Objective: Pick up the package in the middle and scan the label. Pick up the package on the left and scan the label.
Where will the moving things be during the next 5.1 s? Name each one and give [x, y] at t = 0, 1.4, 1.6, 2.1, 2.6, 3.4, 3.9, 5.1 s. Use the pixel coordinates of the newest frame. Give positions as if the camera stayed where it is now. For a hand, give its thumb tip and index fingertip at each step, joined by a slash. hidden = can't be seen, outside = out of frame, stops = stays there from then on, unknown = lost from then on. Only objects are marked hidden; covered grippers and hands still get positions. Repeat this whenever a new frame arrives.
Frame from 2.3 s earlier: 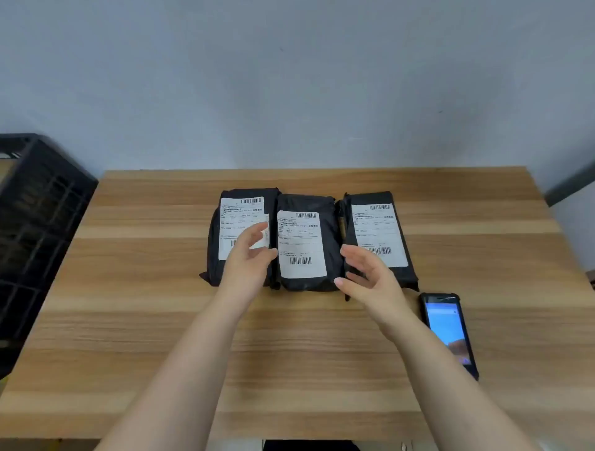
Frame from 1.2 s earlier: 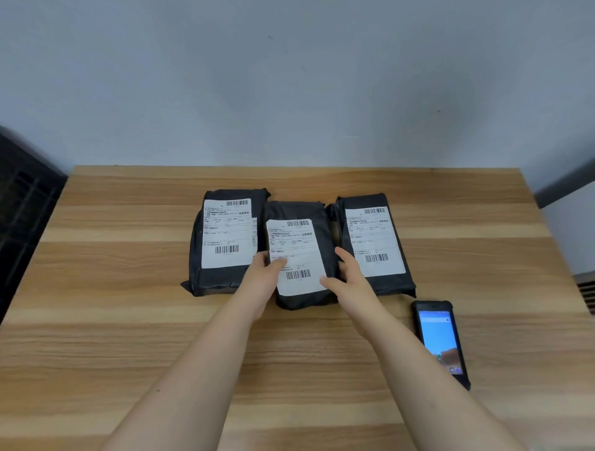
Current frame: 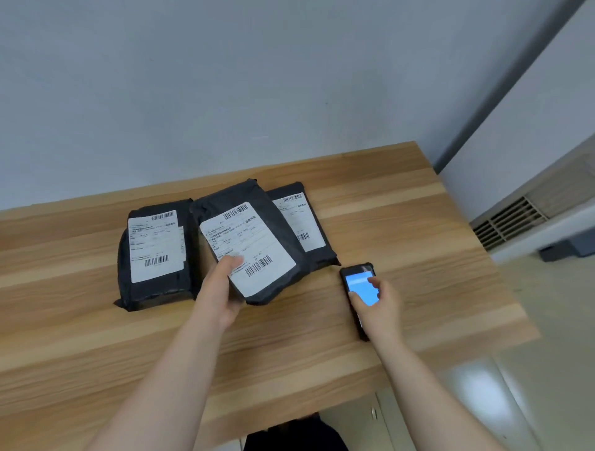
black package with white label: [249, 242] [255, 242] [230, 237] [166, 240] [140, 232] [154, 247] [208, 241] [224, 237]
black handheld scanner phone: [364, 298] [362, 294] [352, 289] [297, 288] [271, 342] [289, 339] [300, 297] [289, 276]
left hand: [244, 260]/[244, 247] [249, 261]/[249, 245] [224, 260]/[223, 242] [168, 267]/[160, 247] [148, 266]/[128, 246] [153, 268]/[140, 256] [196, 249]/[190, 245] [169, 239]/[151, 217]
right hand: [350, 294]/[365, 281] [354, 316]/[380, 286] [341, 313]/[368, 271] [290, 321]/[311, 263] [270, 391]/[279, 301] [286, 379]/[301, 299] [285, 330]/[313, 275] [275, 303]/[302, 258]

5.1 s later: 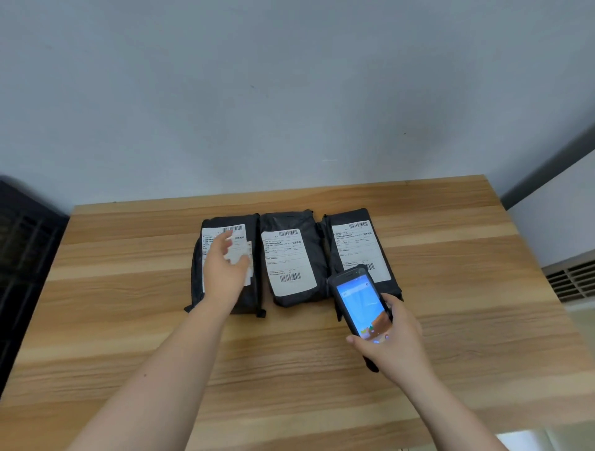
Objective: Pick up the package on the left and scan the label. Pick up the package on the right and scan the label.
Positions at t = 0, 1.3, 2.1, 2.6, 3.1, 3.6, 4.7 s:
black package with white label: [226, 265] [229, 283] [180, 249] [181, 249] [216, 277] [233, 261] [232, 256]
black handheld scanner phone: [363, 312] [313, 340] [303, 379] [311, 376] [340, 350] [365, 335] [385, 318]
left hand: [244, 255]/[230, 232] [223, 276]/[220, 280] [186, 264]/[175, 248] [188, 264]/[176, 248] [208, 270]/[202, 278] [227, 255]/[222, 262] [284, 237]/[273, 222]
right hand: [348, 338]/[377, 295] [303, 376]/[329, 308] [298, 426]/[316, 336] [307, 420]/[324, 333] [333, 389]/[354, 314] [352, 368]/[379, 313] [371, 345]/[403, 298]

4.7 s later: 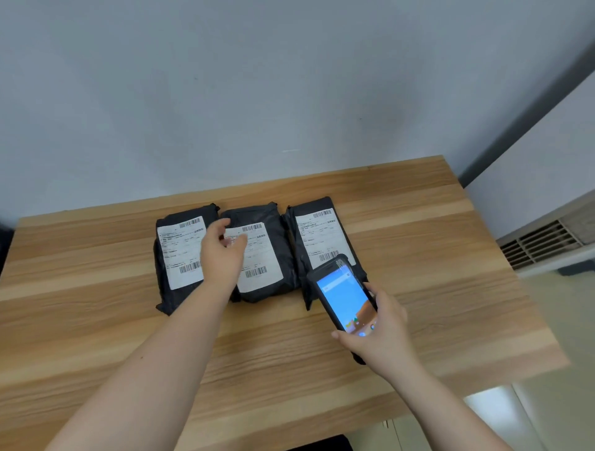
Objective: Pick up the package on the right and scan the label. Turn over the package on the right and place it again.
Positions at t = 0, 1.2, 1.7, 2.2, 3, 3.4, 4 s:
black package with white label: [324, 244] [332, 228] [316, 190] [323, 192] [350, 233] [407, 206] [407, 206]
black handheld scanner phone: [346, 303] [425, 308] [427, 324] [428, 335] [429, 323] [413, 313] [408, 302]
left hand: [243, 233]/[231, 219] [310, 227]/[304, 236] [288, 203]/[283, 208] [285, 203]/[279, 207] [303, 227]/[296, 236] [306, 221]/[295, 226] [318, 230]/[300, 226]
right hand: [333, 331]/[362, 282] [396, 336]/[422, 285] [398, 353]/[410, 282] [399, 357]/[416, 286] [400, 350]/[429, 299] [388, 344]/[413, 305] [385, 333]/[412, 296]

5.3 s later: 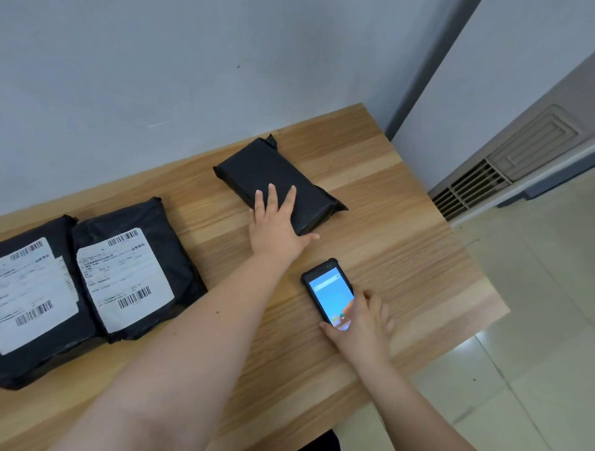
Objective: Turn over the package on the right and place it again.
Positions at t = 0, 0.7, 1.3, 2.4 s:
black package with white label: [277, 186] [256, 179] [128, 191] [176, 218]
left hand: [317, 231]/[289, 183] [294, 233]/[273, 193] [199, 217]/[197, 210] [198, 239]/[165, 217]
right hand: [321, 324]/[350, 300] [312, 222]/[328, 218] [246, 268]/[249, 224] [262, 221]/[255, 221]

